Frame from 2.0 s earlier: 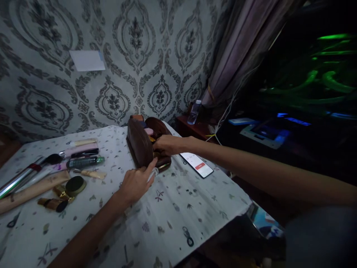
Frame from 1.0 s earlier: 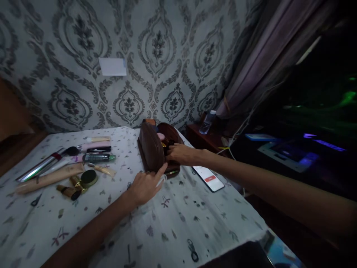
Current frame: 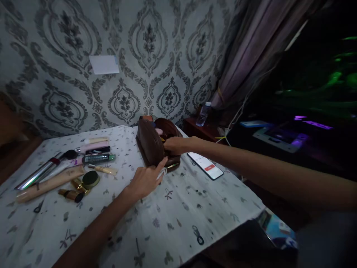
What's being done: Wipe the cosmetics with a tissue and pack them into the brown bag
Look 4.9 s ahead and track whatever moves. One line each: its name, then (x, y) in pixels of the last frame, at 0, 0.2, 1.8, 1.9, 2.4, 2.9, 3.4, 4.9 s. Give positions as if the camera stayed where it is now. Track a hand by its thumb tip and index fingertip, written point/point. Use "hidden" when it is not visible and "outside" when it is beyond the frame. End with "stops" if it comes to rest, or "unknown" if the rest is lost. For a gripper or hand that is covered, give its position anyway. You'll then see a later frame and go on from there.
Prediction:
white tissue: (161, 173) (161, 174) (163, 174) (161, 174) (158, 176) (140, 192) (113, 188) (94, 178)
left hand: (161, 174)/(165, 157) (161, 174)/(165, 157) (163, 177)/(164, 157) (162, 176)/(164, 157) (159, 178)/(162, 160) (143, 189)/(149, 172) (117, 188)/(116, 184) (96, 180)/(98, 171)

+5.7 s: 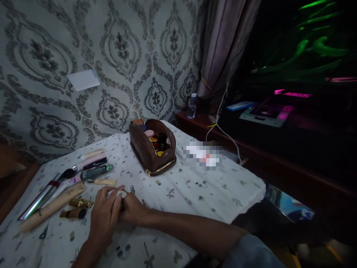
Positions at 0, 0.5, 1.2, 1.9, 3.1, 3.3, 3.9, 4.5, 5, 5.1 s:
white tissue: (121, 195) (107, 209) (112, 209) (102, 213) (104, 207) (104, 206) (107, 223) (104, 220) (95, 216) (98, 215)
green jar with dark green lid: (121, 205) (113, 205) (117, 198) (108, 201) (108, 199) (109, 201) (110, 193) (116, 197) (109, 203) (111, 195)
left hand: (118, 195)/(123, 190) (106, 190)/(112, 182) (107, 196)/(113, 184) (102, 195)/(106, 191) unknown
right hand: (111, 216)/(110, 210) (108, 225)/(108, 192) (110, 208)/(114, 193) (108, 211)/(113, 198) (110, 209)/(111, 192) (109, 207)/(109, 196) (106, 209)/(111, 190) (115, 206)/(105, 200) (102, 218)/(105, 200) (104, 209)/(109, 193)

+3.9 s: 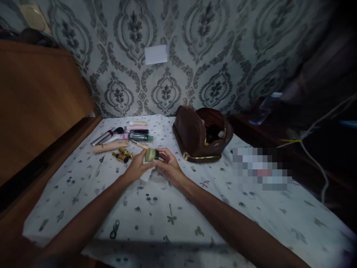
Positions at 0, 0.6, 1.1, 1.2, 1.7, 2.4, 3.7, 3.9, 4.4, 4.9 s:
white tissue: (147, 173) (144, 170) (141, 164) (143, 164) (144, 169) (147, 163) (154, 168) stops
green jar with dark green lid: (152, 155) (153, 160) (148, 161) (152, 156) (156, 159) (191, 137) (216, 136) (213, 139) (211, 137) (210, 136)
left hand: (156, 160)/(153, 155) (147, 149)/(148, 152) (143, 145)/(152, 155) (145, 147)/(154, 155) (147, 149)/(152, 155) (148, 148)/(149, 153) (158, 159)/(157, 161) stops
right hand: (154, 161)/(157, 151) (154, 166)/(150, 157) (148, 167)/(150, 157) (151, 161)/(155, 153) (152, 165)/(154, 155) (182, 145)/(186, 132) (225, 129)/(218, 132) (218, 134)/(211, 137) (215, 139)/(208, 134) (216, 138)/(210, 134)

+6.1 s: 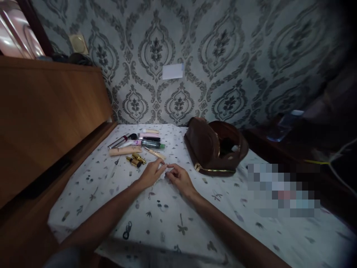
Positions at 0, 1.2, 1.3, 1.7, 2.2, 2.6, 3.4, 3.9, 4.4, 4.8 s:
white tissue: (163, 171) (142, 139) (154, 150) (176, 169) (171, 172) stops
small tan jar with black lid: (133, 137) (142, 134) (155, 144) (177, 164) (179, 162) (175, 166) (174, 170) (175, 175) (200, 157) (236, 143)
left hand: (166, 165)/(165, 168) (144, 136)/(144, 134) (157, 146)/(157, 144) (179, 163)/(178, 164) (173, 160)/(174, 157) (179, 173)/(176, 159) (178, 174)/(175, 165) (172, 165)/(172, 166) unknown
right hand: (167, 174)/(165, 170) (169, 170)/(167, 168) (173, 166)/(168, 164) (181, 165)/(176, 167) (181, 164)/(180, 164) (181, 163)/(175, 168) (183, 168)/(175, 163) (181, 170)/(174, 168) (205, 160)/(199, 152) (231, 146)/(232, 138)

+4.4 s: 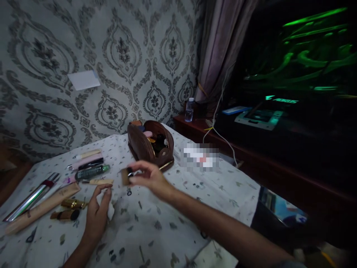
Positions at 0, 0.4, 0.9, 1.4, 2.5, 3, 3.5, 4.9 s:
white tissue: (112, 206) (112, 206) (117, 204) (123, 197) (148, 165) (149, 171) hidden hidden
small tan jar with black lid: (127, 176) (161, 140) (160, 142) (161, 141) (166, 145) (164, 146) (161, 146) (175, 125)
right hand: (131, 180)/(129, 168) (159, 144)/(158, 136) (159, 145)/(155, 140) (164, 145)/(152, 140) (168, 151)/(159, 145) (166, 150)/(157, 145) (163, 149)/(156, 144) (175, 125)/(174, 121)

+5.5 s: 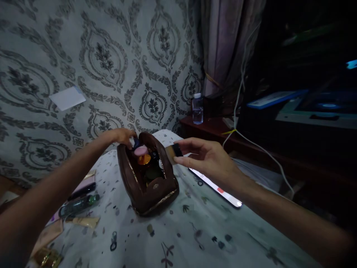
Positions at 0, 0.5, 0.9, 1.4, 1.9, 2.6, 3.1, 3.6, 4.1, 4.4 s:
white tissue: (132, 141) (134, 140) (134, 139) (134, 140) (134, 140) (122, 131) (113, 174) (118, 175) (120, 179) (119, 180)
small tan jar with black lid: (174, 153) (175, 158) (173, 161) (178, 162) (181, 164) (177, 168) (165, 174) (157, 186) (168, 205) (150, 161)
brown leather cosmetic bag: (148, 175) (148, 174) (149, 173) (148, 173) (148, 174) (140, 177) (134, 179) (129, 179) stops
left hand: (131, 148)/(137, 140) (135, 146)/(137, 139) (138, 143)/(136, 137) (137, 145)/(136, 139) (136, 147)/(137, 139) (126, 133)/(125, 131) (122, 171)/(130, 163) (123, 174)/(131, 162) (124, 176)/(132, 164) (123, 177)/(130, 163)
right hand: (173, 158)/(171, 147) (172, 163)/(173, 151) (171, 165)/(171, 155) (174, 168)/(175, 155) (179, 170)/(179, 157) (174, 177)/(175, 158) (162, 184)/(164, 163) (155, 195)/(155, 170) (169, 213)/(155, 185) (149, 169)/(147, 152)

